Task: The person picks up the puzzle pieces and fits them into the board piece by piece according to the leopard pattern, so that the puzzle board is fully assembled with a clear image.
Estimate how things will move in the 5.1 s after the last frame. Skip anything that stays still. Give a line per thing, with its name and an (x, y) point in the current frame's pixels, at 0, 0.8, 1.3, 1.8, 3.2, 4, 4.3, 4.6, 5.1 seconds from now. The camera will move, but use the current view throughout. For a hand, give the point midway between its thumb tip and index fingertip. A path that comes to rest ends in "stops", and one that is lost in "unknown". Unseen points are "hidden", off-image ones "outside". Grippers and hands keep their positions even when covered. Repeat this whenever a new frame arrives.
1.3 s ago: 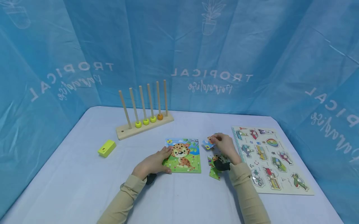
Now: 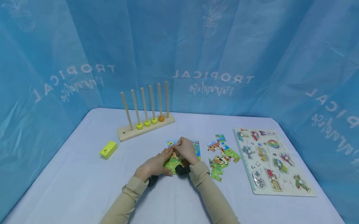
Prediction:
blue corner puzzle piece with tree branch: (220, 138) (220, 137) (199, 142) (192, 143) (194, 146) stops
leopard forehead puzzle piece: (213, 147) (213, 147) (213, 147) (213, 147) (213, 147) (181, 148) stops
right hand: (173, 145) (215, 135) (195, 137) (186, 141) (210, 145) (181, 146) stops

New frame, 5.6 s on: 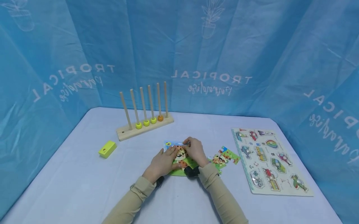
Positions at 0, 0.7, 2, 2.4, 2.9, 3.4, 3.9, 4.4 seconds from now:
leopard face puzzle piece: (219, 159) (219, 159) (219, 159) (219, 159) (215, 154) (217, 146) (187, 155) (179, 156)
left hand: (175, 157) (177, 157) (165, 160) unknown
right hand: (179, 144) (181, 148) (212, 142) (216, 147) (212, 149) (211, 145) (186, 149) (177, 152)

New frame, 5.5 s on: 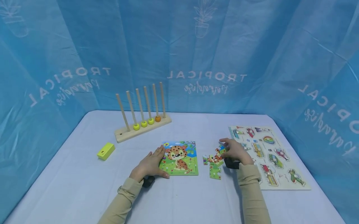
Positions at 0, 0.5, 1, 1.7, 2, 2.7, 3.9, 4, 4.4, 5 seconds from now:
blue and green edge puzzle piece: (222, 149) (218, 149) (197, 151) (191, 153) stops
green corner puzzle piece with leopard tail: (228, 157) (228, 157) (228, 157) (228, 157) (228, 157) (224, 156) (191, 162) (189, 164) (190, 168) (191, 169)
right hand: (215, 148) (213, 148) (197, 146) (186, 153) (191, 149) (217, 155) (186, 156) (184, 159) (183, 162) (204, 152)

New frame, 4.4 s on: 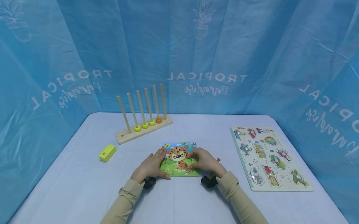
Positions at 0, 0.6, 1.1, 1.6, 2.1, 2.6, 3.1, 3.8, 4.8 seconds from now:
green edge puzzle piece with leopard cheek: (206, 162) (206, 162) (204, 156) (170, 156) (168, 156) stops
leopard body puzzle piece: (215, 163) (215, 163) (215, 163) (215, 163) (215, 163) (215, 163) (215, 163) (215, 157) (180, 167)
right hand: (184, 163) (206, 153) (201, 152) (170, 151) (166, 152) (166, 151) (200, 146) (209, 157) (175, 161)

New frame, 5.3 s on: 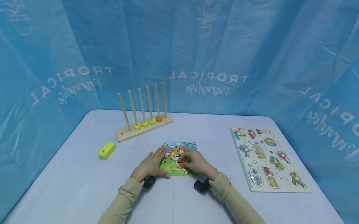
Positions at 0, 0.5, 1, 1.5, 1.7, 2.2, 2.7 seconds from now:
green grass corner puzzle piece: (216, 177) (216, 177) (216, 177) (215, 163) (202, 149) (171, 163) (168, 167)
right hand: (176, 163) (183, 164) (208, 164) (205, 163) (194, 148) (165, 159) (163, 161)

